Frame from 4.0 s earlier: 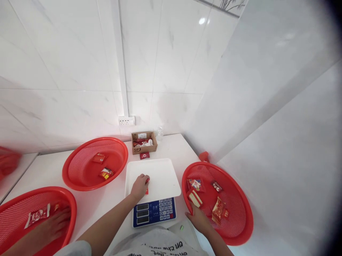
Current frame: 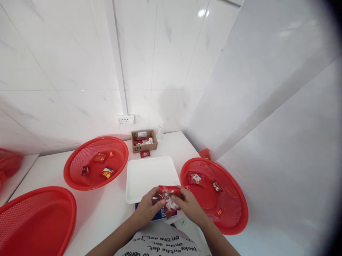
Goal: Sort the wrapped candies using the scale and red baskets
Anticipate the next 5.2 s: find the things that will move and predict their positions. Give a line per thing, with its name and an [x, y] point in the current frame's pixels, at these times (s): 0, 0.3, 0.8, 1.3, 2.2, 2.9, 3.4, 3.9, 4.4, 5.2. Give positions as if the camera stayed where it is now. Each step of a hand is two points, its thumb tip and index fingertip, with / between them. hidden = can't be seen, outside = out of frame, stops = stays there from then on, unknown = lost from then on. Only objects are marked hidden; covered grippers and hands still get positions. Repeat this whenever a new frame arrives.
red snack packet with cream back: [169, 198] [157, 200] [145, 189] [144, 187] [144, 181] [144, 178] stops
long yellow snack packet: [184, 203] [166, 214] [170, 210] [170, 208] [173, 200] [161, 198] [161, 198] [161, 204] [161, 211] [171, 194]
left hand: [164, 200]/[166, 191] [158, 192]/[160, 188] [145, 181]/[146, 181] [146, 186]/[143, 179] [145, 177]/[138, 169] [155, 188]/[153, 180] [153, 187]/[154, 188] [150, 195]/[146, 205] [150, 194]/[150, 204] [149, 195]/[147, 201]
right hand: [171, 195]/[168, 193] [168, 199]/[165, 194] [175, 191]/[172, 188] [175, 192]/[172, 189] [179, 193]/[176, 190] [167, 207]/[163, 201] [168, 200]/[167, 205] [169, 199]/[170, 204] [165, 211]/[168, 216] [170, 193]/[172, 200]

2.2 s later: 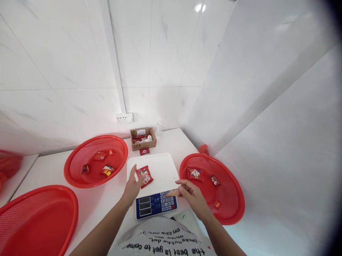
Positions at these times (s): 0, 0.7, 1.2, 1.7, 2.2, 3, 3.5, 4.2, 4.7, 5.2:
long yellow snack packet: [173, 193] [161, 192] [161, 192] [162, 198] [161, 205] [171, 189] [158, 180] [158, 180] [157, 180] [155, 179]
left hand: [145, 173]/[138, 165] [155, 182]/[153, 176] [153, 182]/[154, 183] [150, 190]/[147, 199] [150, 189]/[150, 199] [149, 190]/[147, 196] [148, 188]/[148, 184] [156, 181]/[154, 170] [156, 175]/[152, 166] [158, 175]/[155, 172]
right hand: [178, 186]/[175, 183] [166, 200]/[163, 194] [168, 194]/[167, 198] [169, 193]/[170, 198] [165, 204]/[168, 209] [169, 187]/[172, 194] [175, 191]/[173, 185] [183, 194]/[185, 184] stops

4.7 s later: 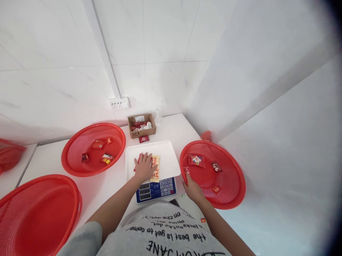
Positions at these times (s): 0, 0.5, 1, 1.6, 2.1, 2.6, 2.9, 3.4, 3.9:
red snack packet with cream back: [141, 161] [140, 165] [142, 163] [134, 174] [136, 175] [137, 176] [137, 177] [133, 180] [76, 201]
long yellow snack packet: [156, 169] [154, 167] [147, 168] [141, 163] [145, 164] [147, 167] [147, 168] [143, 173] [83, 190]
left hand: [155, 164]/[151, 154] [156, 163]/[154, 161] [147, 161]/[146, 162] [138, 160]/[138, 160] [140, 161]/[141, 161] [139, 159]/[140, 158] [114, 162]/[114, 159] [137, 160]/[141, 164] [72, 188]/[76, 187]

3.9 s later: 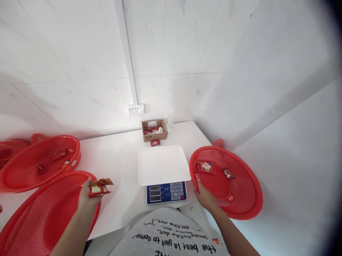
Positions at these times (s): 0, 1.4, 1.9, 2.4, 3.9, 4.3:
red snack packet with cream back: [98, 190] [116, 171] [125, 156] stops
long yellow snack packet: [103, 182] [119, 164] [121, 161] [121, 163] [126, 168] [121, 173]
left hand: [94, 179]/[97, 178] [114, 157]/[115, 160] [113, 159]/[114, 158] [115, 162]/[115, 161] [127, 160]/[123, 157] [151, 172]/[149, 168]

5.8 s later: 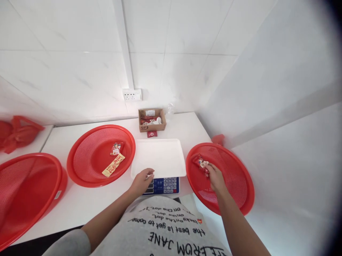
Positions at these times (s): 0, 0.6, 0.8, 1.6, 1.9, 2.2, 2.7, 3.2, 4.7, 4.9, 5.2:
dark red candy with white picture: [204, 164] [154, 151] stops
red candy with white spots: [207, 172] [163, 167] stops
large red candy bag with colorful print: [199, 161] [199, 161] [199, 161] [199, 161] [199, 161] [199, 161] [200, 163] [207, 171] [161, 195] [162, 194] [160, 192]
left hand: [152, 175]/[154, 172] [141, 176]/[143, 173] [144, 176]/[146, 172] [145, 177]/[148, 173] [145, 177]/[147, 173] [143, 177]/[145, 173] [146, 175]/[147, 172] [149, 175]/[151, 172] [158, 186]/[163, 181] [162, 198]/[169, 193] [161, 197]/[168, 192]
right hand: [205, 165]/[202, 165] [196, 162]/[198, 155] unknown

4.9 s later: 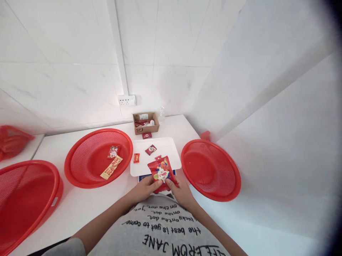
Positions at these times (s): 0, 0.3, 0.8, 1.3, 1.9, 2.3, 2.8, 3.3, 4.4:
large red candy bag with colorful print: [162, 174] [160, 171] [160, 170] [158, 169] [163, 172] [167, 177] [164, 170] [164, 167] [164, 165]
left hand: [163, 180]/[168, 179] [162, 179]/[167, 177] [161, 178]/[166, 174] [161, 177]/[165, 175] [164, 179]/[167, 179] [166, 188]/[167, 187] [158, 170]/[161, 174] [162, 179]/[168, 181] [160, 178]/[162, 180]
right hand: [166, 178]/[165, 183] [165, 177]/[164, 184] [166, 178]/[163, 185] [163, 180]/[158, 176] [164, 176]/[160, 177] [169, 170]/[169, 179] [168, 172]/[166, 182] [167, 171]/[167, 182] [165, 173]/[163, 182]

